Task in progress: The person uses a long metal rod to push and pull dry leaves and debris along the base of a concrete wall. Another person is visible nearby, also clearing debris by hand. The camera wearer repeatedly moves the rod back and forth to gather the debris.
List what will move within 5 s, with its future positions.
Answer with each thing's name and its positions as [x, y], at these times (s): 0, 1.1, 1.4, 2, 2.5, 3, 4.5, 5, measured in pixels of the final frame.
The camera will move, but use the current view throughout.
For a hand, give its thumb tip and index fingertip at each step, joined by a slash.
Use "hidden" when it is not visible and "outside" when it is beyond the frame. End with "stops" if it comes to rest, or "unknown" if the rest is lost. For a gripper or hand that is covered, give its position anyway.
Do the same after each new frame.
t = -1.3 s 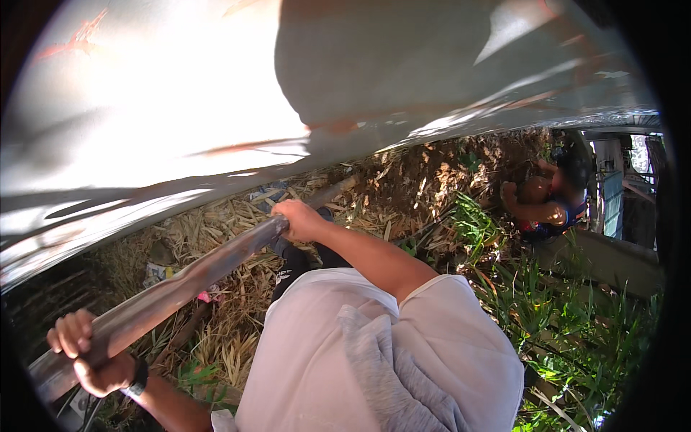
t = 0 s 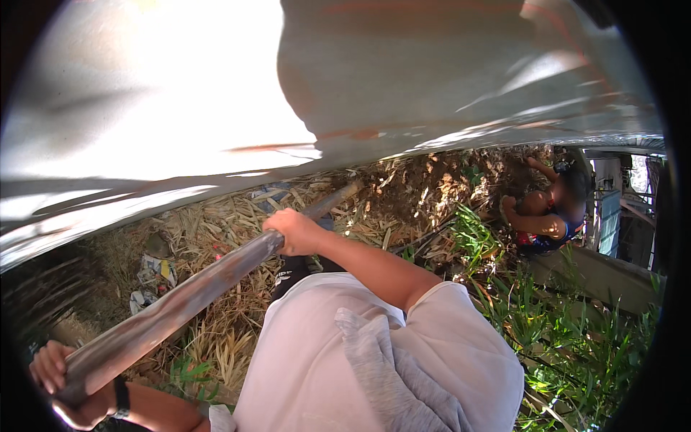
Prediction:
long metal rod: [221, 275] [219, 304] [223, 269] [224, 275] [234, 282] [238, 262] [249, 262] [229, 289]
right hand: [278, 249]/[272, 233] [269, 287]/[261, 268] [283, 243]/[277, 230] [301, 240]/[283, 232] [299, 261]/[294, 247] [293, 240]/[287, 225] [308, 234]/[303, 222] [305, 255]/[300, 241]

